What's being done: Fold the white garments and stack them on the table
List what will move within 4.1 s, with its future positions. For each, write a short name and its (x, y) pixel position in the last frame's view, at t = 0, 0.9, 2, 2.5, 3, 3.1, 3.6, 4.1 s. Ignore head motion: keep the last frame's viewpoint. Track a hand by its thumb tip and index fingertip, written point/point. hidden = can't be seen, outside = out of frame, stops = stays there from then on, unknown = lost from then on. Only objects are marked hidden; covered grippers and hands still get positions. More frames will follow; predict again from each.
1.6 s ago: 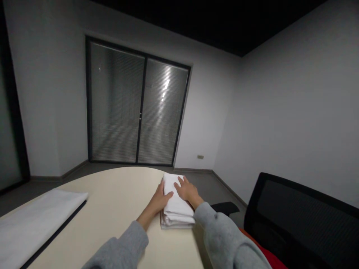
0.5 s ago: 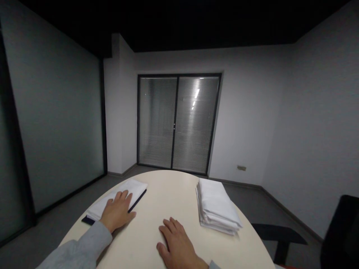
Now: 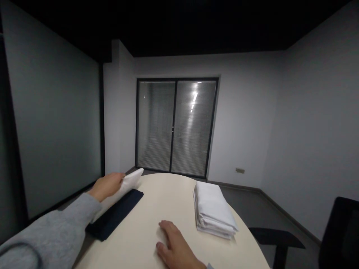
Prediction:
white button-up shirt: (118, 191) (158, 255) (149, 257) (152, 250) (153, 267) (155, 267) (150, 253) (151, 260)
left hand: (120, 181)/(124, 180) (140, 249)/(152, 244) (149, 211)/(161, 206) (160, 198)/(165, 195) outside outside (165, 204)/(169, 200) unknown
right hand: (161, 249)/(160, 225) (187, 240)/(183, 243) outside/(161, 250) outside outside outside/(149, 266) outside/(150, 265) outside/(158, 268)

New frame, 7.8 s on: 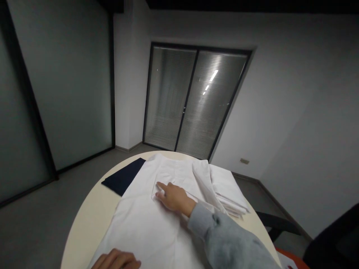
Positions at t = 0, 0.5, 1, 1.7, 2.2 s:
white button-up shirt: (160, 217) (160, 216) (172, 226) (183, 240) (167, 249)
right hand: (158, 195)/(159, 185) (174, 179)/(170, 178) (308, 213)/(301, 205) (220, 254)/(211, 231) (204, 256)/(196, 239)

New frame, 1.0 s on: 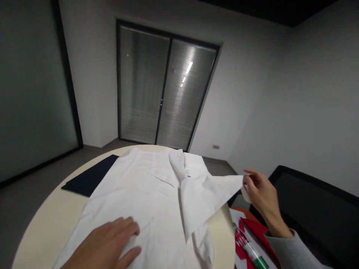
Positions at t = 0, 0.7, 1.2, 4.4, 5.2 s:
white button-up shirt: (149, 209) (156, 217) (141, 228) (132, 217) (142, 208)
left hand: (145, 233)/(143, 231) (133, 158)/(134, 162) (24, 167)/(30, 170) unknown
right hand: (246, 176)/(243, 171) (187, 220)/(181, 204) (175, 225)/(169, 214) (143, 215)/(137, 214) (145, 231)/(138, 232)

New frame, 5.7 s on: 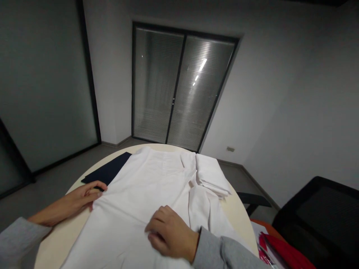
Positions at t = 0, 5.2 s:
white button-up shirt: (153, 205) (175, 231)
left hand: (107, 192)/(108, 192) (138, 249)/(148, 241)
right hand: (152, 241)/(147, 233) (273, 129)/(262, 120)

